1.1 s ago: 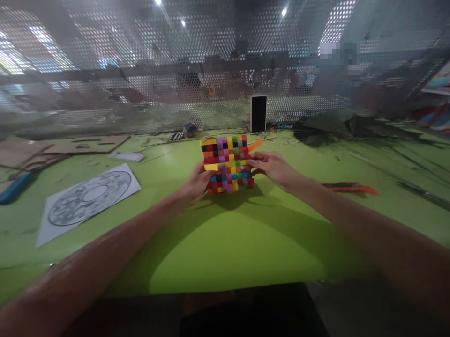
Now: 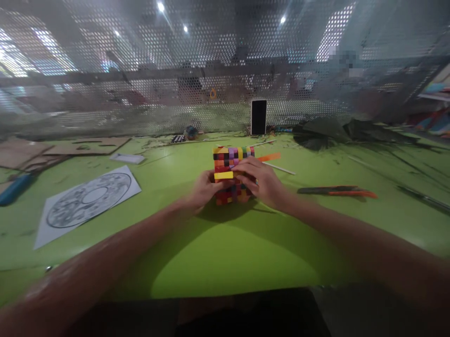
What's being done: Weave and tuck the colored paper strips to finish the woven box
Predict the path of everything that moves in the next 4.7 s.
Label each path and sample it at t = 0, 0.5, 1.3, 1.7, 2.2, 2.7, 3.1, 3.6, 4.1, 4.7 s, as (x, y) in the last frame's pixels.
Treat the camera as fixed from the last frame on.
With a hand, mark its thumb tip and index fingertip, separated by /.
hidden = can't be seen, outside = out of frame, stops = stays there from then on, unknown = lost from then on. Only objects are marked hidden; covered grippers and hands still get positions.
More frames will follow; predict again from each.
multicolored woven paper box: (234, 175) (233, 170) (236, 172) (234, 168) (234, 170) (234, 169) (234, 169) (238, 171) (236, 186) (235, 178)
left hand: (237, 182)/(234, 173) (234, 179)/(232, 172) (239, 183)/(239, 174) (238, 179)/(235, 173) (239, 182)/(237, 175) (238, 183)/(237, 176) (237, 184)/(236, 178) (240, 182)/(238, 177) (241, 190)/(237, 188) (244, 184)/(238, 180)
right hand: (239, 175)/(231, 173) (240, 170)/(249, 172) (240, 174)/(249, 176) (242, 172)/(244, 176) (246, 171)/(244, 176) (244, 172)/(242, 174) (242, 172)/(239, 173) (237, 177)/(237, 170) (236, 181)/(228, 181) (236, 174)/(230, 176)

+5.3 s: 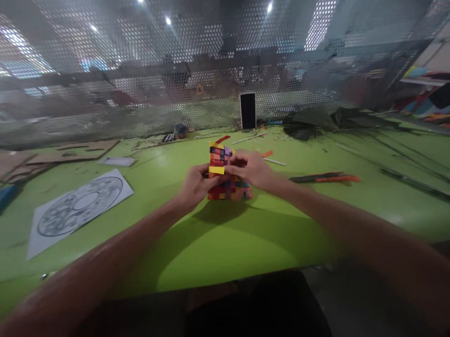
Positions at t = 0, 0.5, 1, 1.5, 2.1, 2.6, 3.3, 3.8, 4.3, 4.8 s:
multicolored woven paper box: (228, 174) (228, 177) (229, 177) (227, 173) (220, 163) (223, 164) (232, 161) (246, 177) (248, 177) (216, 142)
left hand: (232, 178)/(228, 170) (233, 180)/(228, 172) (235, 182)/(228, 176) (231, 178)/(225, 170) (218, 161)/(215, 159) (220, 161)/(219, 162) (226, 174)/(225, 162) (223, 197)/(235, 162) (231, 198)/(236, 190) (222, 172)/(221, 167)
right hand: (224, 167)/(229, 170) (227, 172)/(230, 171) (233, 177)/(232, 175) (226, 169)/(233, 167) (233, 164)/(234, 168) (232, 165)/(230, 164) (239, 152)/(239, 147) (244, 163)/(239, 158) (245, 156)/(240, 149) (247, 146)/(248, 149)

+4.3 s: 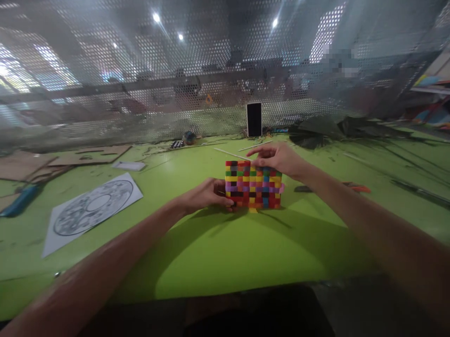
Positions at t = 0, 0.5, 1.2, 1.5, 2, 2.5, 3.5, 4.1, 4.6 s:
multicolored woven paper box: (254, 184) (223, 150) (223, 154) (223, 156) (223, 166) stops
left hand: (236, 205)/(241, 197) (228, 179)/(226, 174) (226, 180)/(230, 175) (213, 183)/(225, 169) (226, 194)/(229, 172) (221, 173)/(221, 166) (225, 173)/(221, 168) (223, 171)/(219, 166) (226, 171)/(225, 166)
right hand: (250, 164)/(246, 157) (253, 154)/(253, 156) (236, 167)/(241, 172) (241, 163)/(250, 169) (241, 159)/(250, 167) (240, 161)/(249, 169) (241, 165)/(247, 174) stops

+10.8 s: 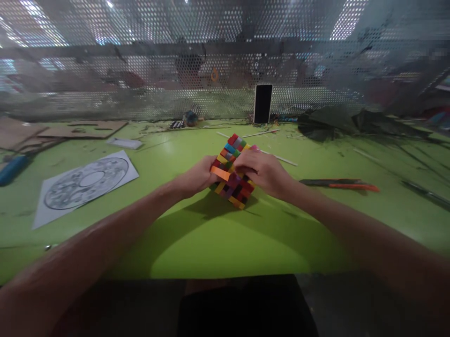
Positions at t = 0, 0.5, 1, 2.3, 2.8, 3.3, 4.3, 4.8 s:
multicolored woven paper box: (234, 171) (234, 163) (231, 158) (236, 160) (236, 160) (232, 152) (230, 155) (231, 158)
left hand: (238, 180)/(237, 175) (243, 171)/(237, 166) (238, 167)/(231, 159) (244, 174)/(236, 165) (240, 171)/(237, 161) (231, 158)/(225, 153) (231, 154)/(228, 153) (231, 156)/(230, 157)
right hand: (240, 169)/(234, 175) (240, 162)/(242, 163) (239, 162)/(236, 161) (244, 164)/(240, 164) (239, 164)/(239, 163) (242, 152)/(245, 146) (243, 159)/(242, 152) (241, 161)/(241, 152)

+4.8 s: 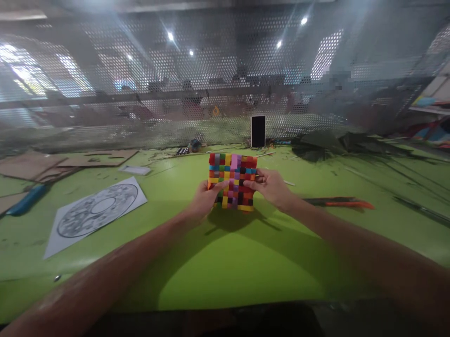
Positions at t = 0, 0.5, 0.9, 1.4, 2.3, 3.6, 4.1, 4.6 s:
multicolored woven paper box: (232, 181) (249, 171) (253, 185) (233, 157) (234, 190) stops
left hand: (232, 180)/(231, 180) (225, 196)/(235, 168) (244, 190)/(242, 181) (237, 169)/(232, 165) (237, 174)/(234, 173) (241, 180)/(236, 176) (239, 179)/(235, 173) (236, 178)/(232, 173)
right hand: (241, 183)/(241, 175) (256, 165)/(255, 159) (261, 156)/(257, 155) (252, 167)/(253, 165) (247, 177)/(248, 171) (249, 176)/(248, 171) (251, 171)/(250, 170) (254, 171)/(253, 162)

